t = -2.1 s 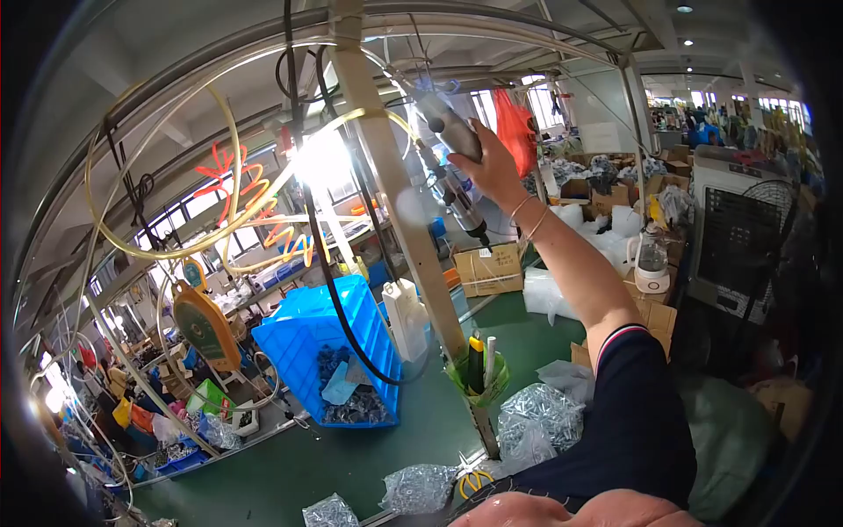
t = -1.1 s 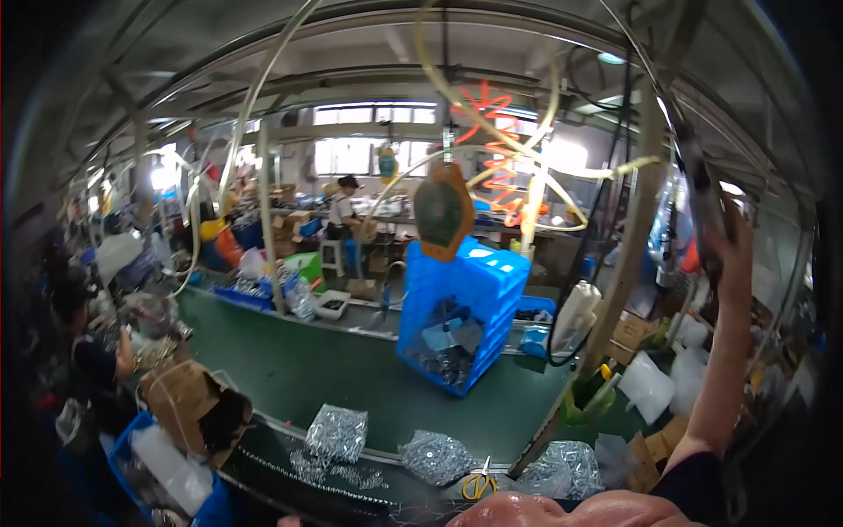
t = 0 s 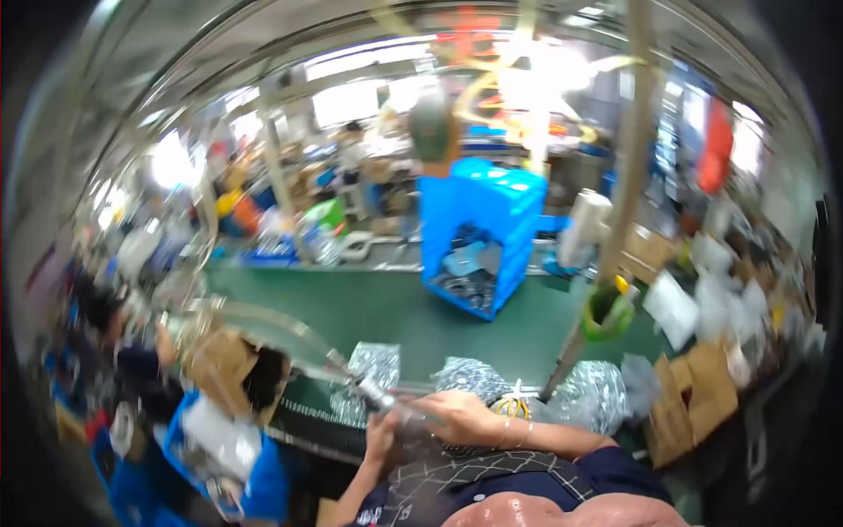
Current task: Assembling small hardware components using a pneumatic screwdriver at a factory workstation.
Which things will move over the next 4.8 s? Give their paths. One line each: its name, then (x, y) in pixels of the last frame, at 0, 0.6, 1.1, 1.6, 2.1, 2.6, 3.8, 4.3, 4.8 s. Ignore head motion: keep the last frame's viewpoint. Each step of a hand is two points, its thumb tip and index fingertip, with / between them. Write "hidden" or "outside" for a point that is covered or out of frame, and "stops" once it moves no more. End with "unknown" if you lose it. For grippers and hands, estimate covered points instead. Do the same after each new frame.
gray pneumatic screwdriver: (395, 410) (387, 400) (377, 384) (377, 355) (387, 352) (354, 356) (418, 311) (427, 299) (425, 295)
left hand: (400, 410)/(401, 391) (403, 407)/(399, 388) (392, 392)/(389, 369) (392, 369)/(389, 349) (403, 371)/(400, 348) (374, 372)/(369, 350) (431, 327)/(424, 309) (435, 314)/(424, 296) (434, 309)/(420, 290)
right hand: (429, 423)/(418, 398) (452, 437)/(443, 429) (412, 423)/(398, 383) (372, 385)/(385, 347) (382, 379)/(395, 340) (451, 331)/(448, 314) (443, 274)/(439, 268) (453, 270)/(453, 266) (435, 270)/(443, 268)

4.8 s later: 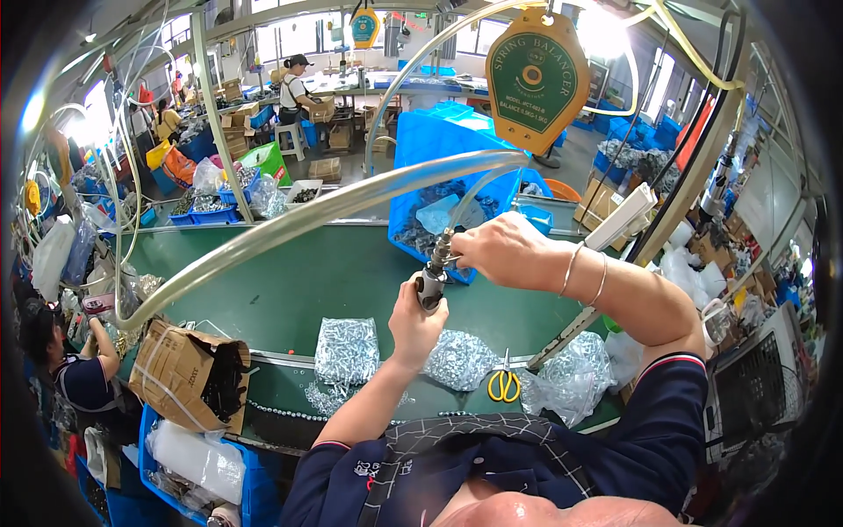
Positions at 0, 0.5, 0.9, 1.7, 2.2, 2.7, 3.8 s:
gray pneumatic screwdriver: (431, 283) (435, 264) (427, 259) (454, 342) (445, 359) (448, 357) (447, 350)
left hand: (443, 300)/(425, 277) (443, 281)/(426, 249) (435, 279)/(420, 246) (464, 356)/(455, 333) (448, 359)/(450, 334) (448, 374)/(449, 337) (237, 337)/(250, 296)
right hand: (470, 264)/(478, 260) (468, 270)/(474, 269) (481, 296)/(486, 301) (445, 371)/(457, 336) (438, 379)/(444, 360) (443, 363)/(439, 350) (448, 366)/(463, 344)

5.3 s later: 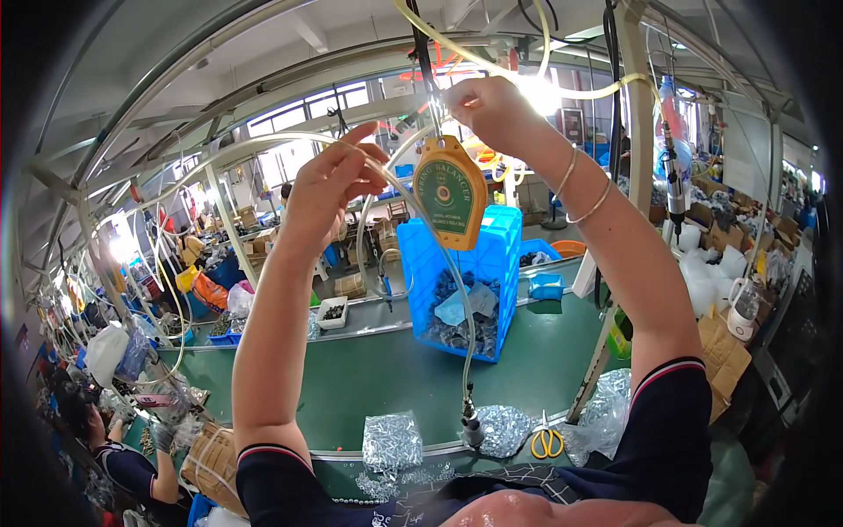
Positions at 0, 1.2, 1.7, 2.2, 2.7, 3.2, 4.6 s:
clear air hose: (362, 157) (350, 395) (350, 395) (350, 395) (350, 395) (335, 415) (383, 90)
left hand: (361, 149)/(378, 134) (430, 112)/(436, 118) (430, 115)/(440, 103) (419, 114)/(423, 107) (371, 231)/(389, 214) (332, 465)/(360, 420) (399, 96)/(408, 103)
right hand: (448, 107)/(452, 98) (460, 108)/(455, 101) (435, 141)/(449, 133) (434, 138)/(421, 135) (445, 133)/(432, 122) (443, 132)/(438, 131) (429, 136)/(419, 124)

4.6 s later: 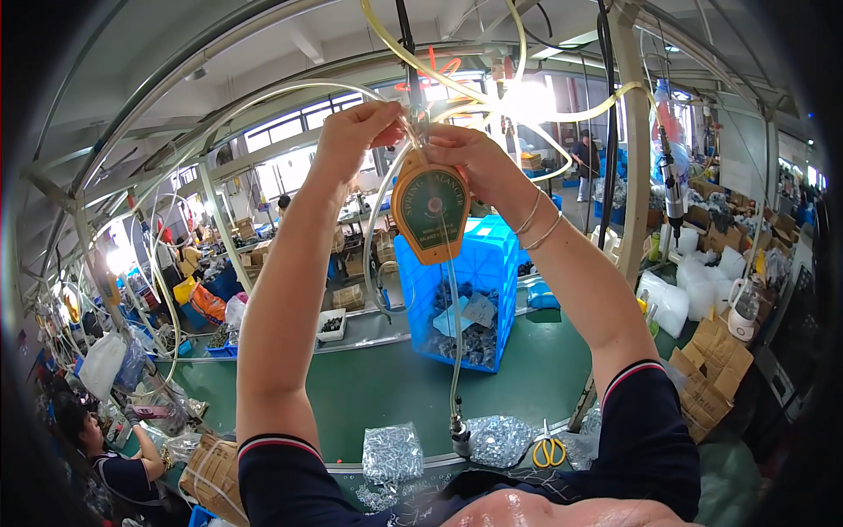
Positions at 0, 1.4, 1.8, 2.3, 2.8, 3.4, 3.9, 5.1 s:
clear air hose: (379, 100) (397, 76) (392, 74) (394, 71) (390, 66) (387, 73) stops
left hand: (395, 107)/(404, 113) (420, 98)/(414, 112) (423, 100)/(407, 116) (419, 98)/(412, 119) (423, 97)/(409, 119) (412, 94)/(409, 109) stops
right hand: (426, 147)/(415, 134) (427, 148)/(426, 140) (422, 149)/(421, 144) (424, 151)/(423, 143) (423, 150)/(423, 139) (417, 150)/(419, 145) (423, 124)/(408, 134) (420, 125)/(408, 136)

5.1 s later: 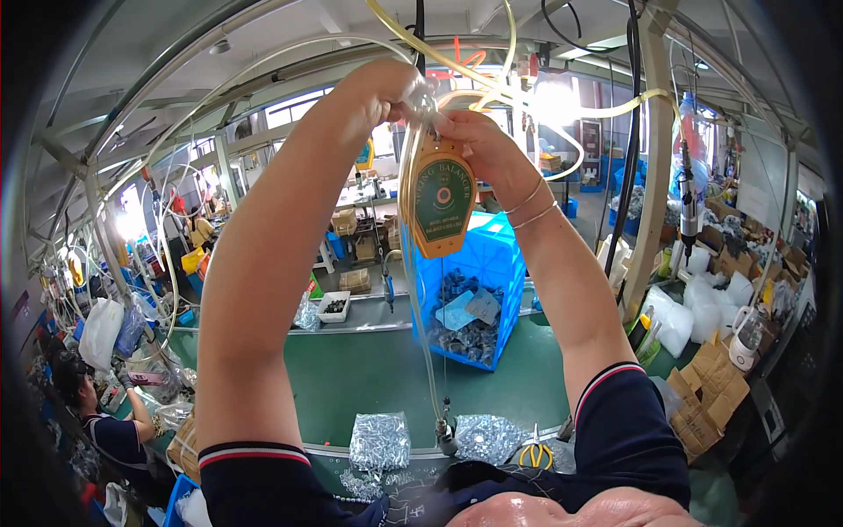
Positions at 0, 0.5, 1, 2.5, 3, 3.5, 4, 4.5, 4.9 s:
orange and green spring balancer: (440, 198) (441, 198) (447, 202) (430, 212) stops
clear air hose: (404, 61) (407, 55) (397, 60) (459, 369) stops
left hand: (431, 83)/(429, 92) (430, 86)/(428, 98) (451, 86)/(445, 99) (444, 412)/(456, 403) outside outside outside outside outside
right hand: (435, 113)/(422, 124) (433, 131)/(445, 117) (437, 126)/(444, 105) (471, 344)/(471, 339) (499, 447)/(499, 432) (465, 455)/(461, 429) (476, 450)/(483, 425) (468, 447)/(472, 422) (471, 443)/(468, 421)

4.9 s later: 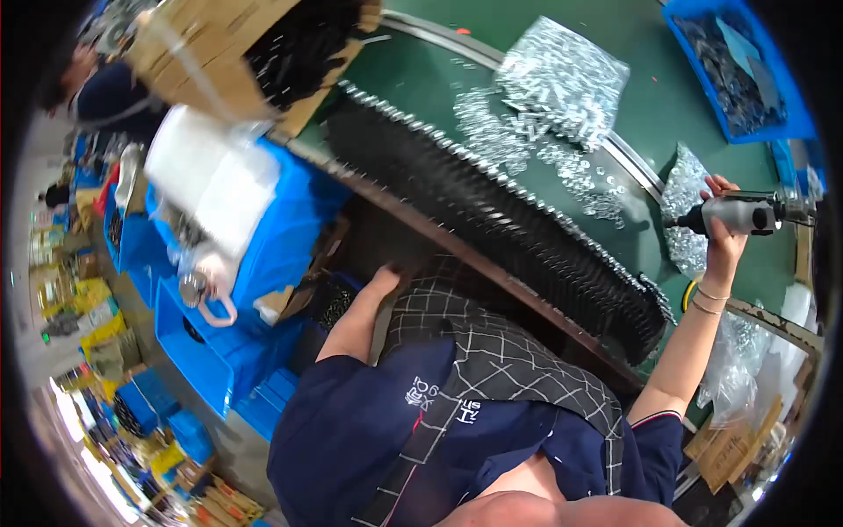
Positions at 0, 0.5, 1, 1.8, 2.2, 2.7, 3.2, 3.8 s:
gray pneumatic screwdriver: (735, 216) (704, 153) (712, 187) (673, 146) (677, 196) (689, 179) (678, 158) (694, 173)
left hand: (389, 278)/(389, 274) (359, 300)/(361, 304) (350, 284)/(353, 278) (669, 207)/(670, 131) (654, 237)/(669, 162) (655, 244)/(691, 179) (652, 213)/(672, 155) (672, 219)/(681, 170)
right hand: (712, 211)/(718, 167) (700, 185)/(702, 174) (694, 196)/(711, 178) (717, 212)/(735, 184) (783, 198)/(762, 151) (785, 174)/(776, 151) (782, 159)/(771, 124) (785, 185)/(776, 153)

